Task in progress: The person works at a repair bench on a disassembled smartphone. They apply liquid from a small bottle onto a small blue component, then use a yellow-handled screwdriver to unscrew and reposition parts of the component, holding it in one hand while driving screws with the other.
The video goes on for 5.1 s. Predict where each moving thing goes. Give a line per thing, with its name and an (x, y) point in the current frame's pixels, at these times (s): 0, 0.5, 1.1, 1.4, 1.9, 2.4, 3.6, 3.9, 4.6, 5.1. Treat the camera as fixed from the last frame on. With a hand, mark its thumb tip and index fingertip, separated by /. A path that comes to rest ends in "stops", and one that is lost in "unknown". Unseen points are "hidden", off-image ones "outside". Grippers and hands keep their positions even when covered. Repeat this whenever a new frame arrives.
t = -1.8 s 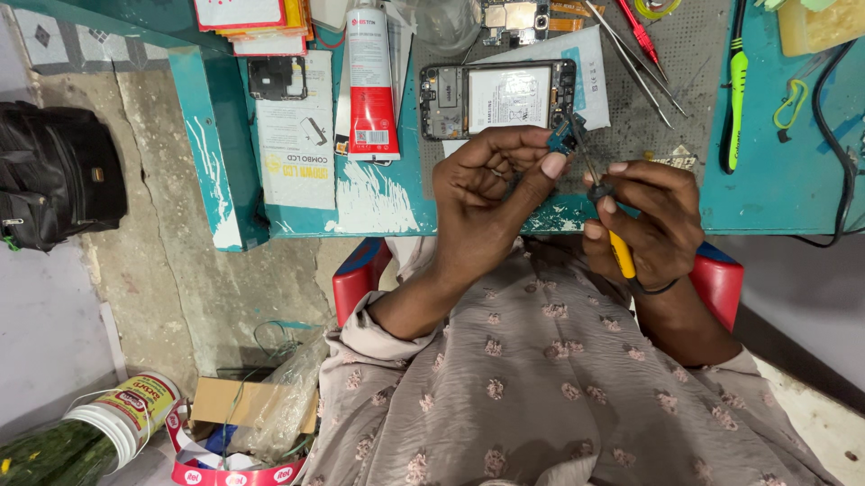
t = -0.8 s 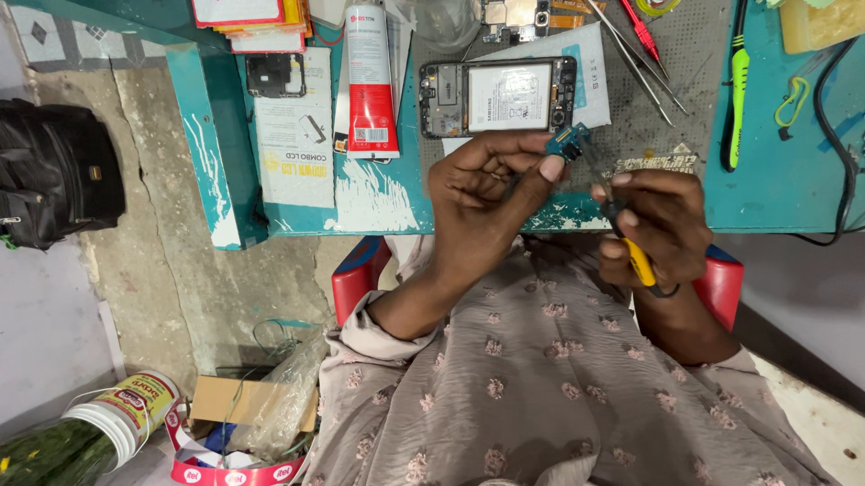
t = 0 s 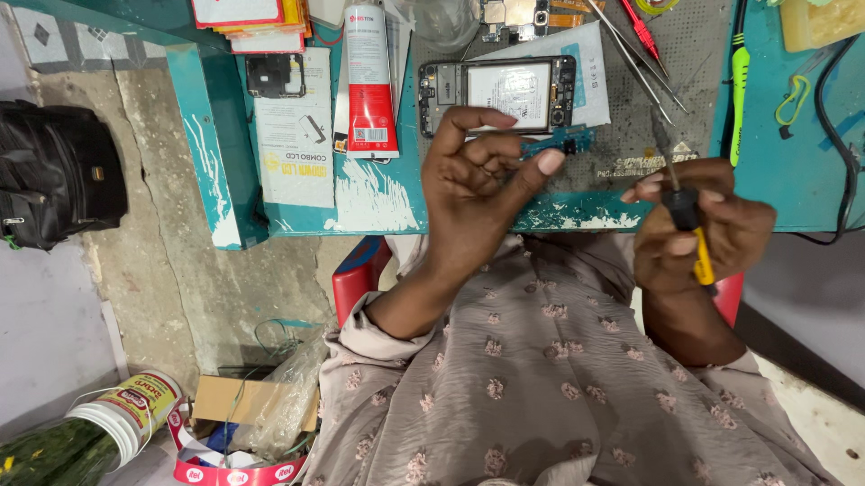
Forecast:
small blue circuit board: (558, 142) (561, 143) (564, 151) (564, 154) (562, 157) (561, 159) (560, 161) (577, 164) (584, 171) (596, 164)
yellow-handled soldering iron: (695, 236) (682, 235) (671, 234) (671, 233) (669, 230) (668, 231) (665, 233) (698, 185) (675, 165) (688, 174)
left hand: (545, 157)/(524, 126) (530, 155)/(530, 124) (533, 160)/(532, 138) (534, 164)/(534, 139) (533, 165)/(536, 142) (534, 168)/(535, 146) (531, 169)/(533, 145) (551, 170)/(551, 146) (559, 186)/(563, 171) (558, 194)/(559, 156)
right hand: (685, 242)/(709, 193) (670, 238)/(675, 192) (663, 238)/(660, 195) (660, 236)/(657, 194) (658, 232)/(655, 191) (656, 237)/(654, 193) (664, 239)/(657, 193) (659, 196)/(701, 148) (646, 190)/(668, 118) (617, 176)/(677, 130)

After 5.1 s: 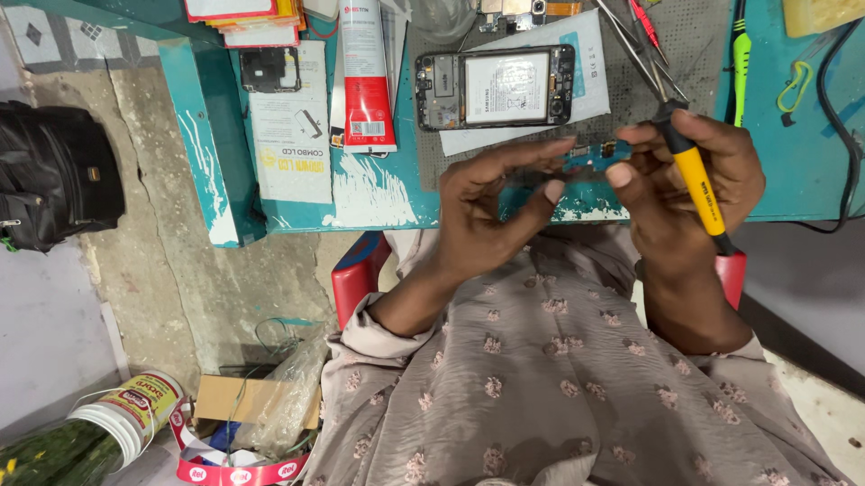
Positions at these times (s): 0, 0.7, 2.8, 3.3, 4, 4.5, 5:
small blue circuit board: (596, 155) (508, 190) (521, 173) (510, 174) (494, 209) (561, 164) (569, 161)
yellow-handled soldering iron: (689, 163) (748, 121) hidden hidden hidden hidden hidden
left hand: (558, 186)/(558, 147) (522, 185)/(518, 174) (524, 172)/(524, 160) (504, 182)/(499, 168) (534, 203)/(528, 190) (557, 155)/(546, 145) (559, 162)/(537, 167)
right hand: (617, 167)/(678, 119) (779, 135)/(742, 104) unknown

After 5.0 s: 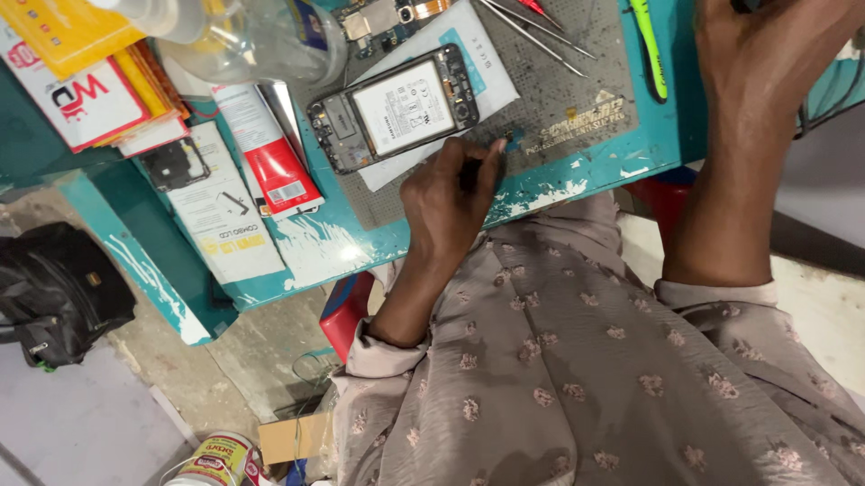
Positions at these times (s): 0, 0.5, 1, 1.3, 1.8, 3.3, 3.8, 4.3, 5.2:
small blue circuit board: (511, 142) (502, 146) (504, 144) (506, 145) (503, 146) (494, 164) (479, 161) (462, 160) (499, 137)
left hand: (501, 146)/(481, 157) (499, 157)/(481, 158) (496, 158)/(479, 162) (498, 156)/(481, 161) (477, 151)/(464, 156) (496, 178)/(486, 163) (489, 181)/(463, 149) (464, 171)/(445, 136) (476, 147)/(468, 139)
right hand: outside/(743, 5) (741, 6)/(751, 22) (727, 10)/(746, 13) (724, 17)/(729, 19) (715, 44)/(716, 33) unknown

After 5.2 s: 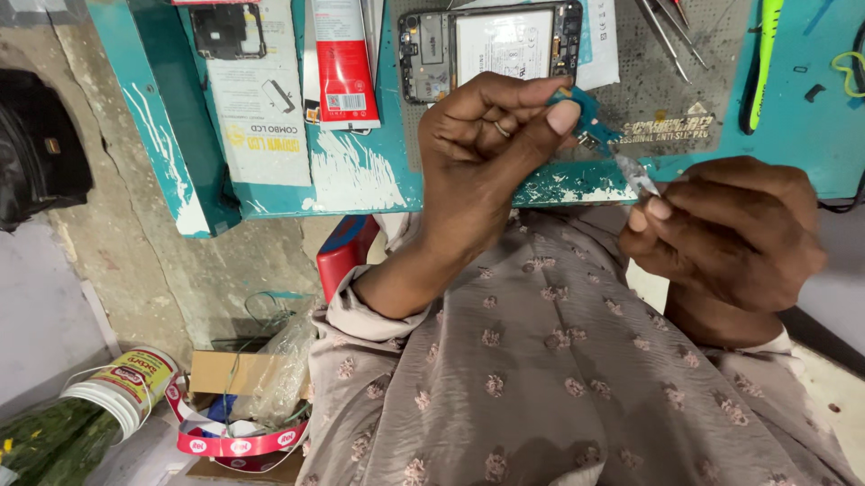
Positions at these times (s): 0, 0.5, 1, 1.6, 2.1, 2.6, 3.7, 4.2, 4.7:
small blue circuit board: (587, 115) (603, 128) (607, 129) (608, 126) (608, 126) (605, 126) stops
left hand: (558, 117)/(555, 106) (579, 137)/(568, 125) (585, 139)/(576, 119) (588, 138)/(580, 117) (586, 138)/(576, 121) (585, 141)/(577, 121) (585, 142)/(577, 123) (581, 134)/(573, 113) (579, 139)/(569, 117)
right hand: (627, 210)/(648, 205) (618, 215)/(641, 203) (617, 204)/(635, 198) (627, 204)/(641, 200) (626, 206)/(642, 197) (617, 206)/(634, 194) (615, 205)/(627, 198) (634, 212)/(641, 208) (615, 216)/(634, 203)

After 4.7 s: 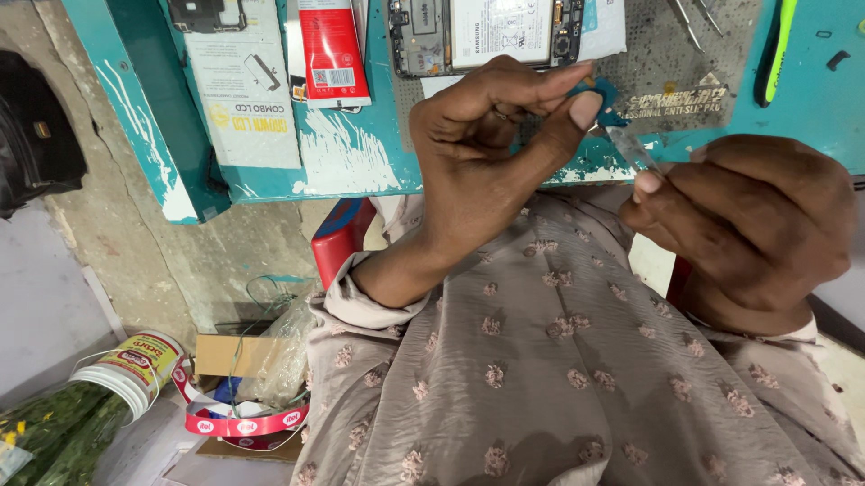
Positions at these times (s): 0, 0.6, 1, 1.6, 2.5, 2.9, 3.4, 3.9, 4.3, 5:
small blue circuit board: (604, 103) (595, 104) (593, 128) (598, 127) (604, 121) (603, 119) (600, 119) (603, 121) (601, 121) (595, 114)
metal scalpel blade tool: (634, 151) (693, 163) (668, 165) (640, 156) (637, 149) (634, 148) (631, 153) (628, 154) (621, 152) (633, 170)
left hand: (582, 114)/(572, 91) (564, 112)/(554, 90) (557, 135)/(550, 115) (566, 140)/(558, 120) (574, 139)/(566, 116) (576, 137)/(567, 111) (573, 137)/(566, 112) (575, 140)/(569, 113) (573, 137)/(568, 114) (564, 122)/(560, 98)
right hand: (619, 196)/(640, 183) (662, 193)/(703, 190) (666, 188)/(730, 183) (657, 164)/(712, 147) (651, 162)/(699, 147) (648, 163)/(696, 148) (647, 166)/(690, 154) (641, 168)/(681, 158) (640, 170)/(675, 160) (647, 191)/(685, 179)

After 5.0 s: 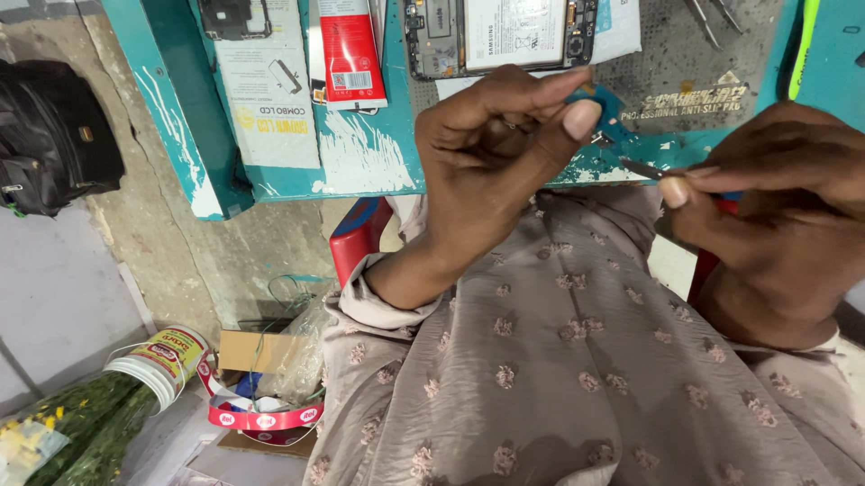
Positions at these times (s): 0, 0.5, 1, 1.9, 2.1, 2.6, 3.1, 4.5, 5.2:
metal scalpel blade tool: (649, 170) (686, 182) (641, 165) (642, 151) (642, 151) (639, 152) (640, 153) (736, 116) (706, 147)
right hand: (664, 191)/(703, 179) (709, 176)/(735, 182) (637, 192)/(634, 194) (637, 178)/(639, 170) (644, 181)/(641, 171) (642, 183)/(640, 174) (642, 185)/(641, 172) (752, 140)/(785, 126) (742, 149)/(746, 150)

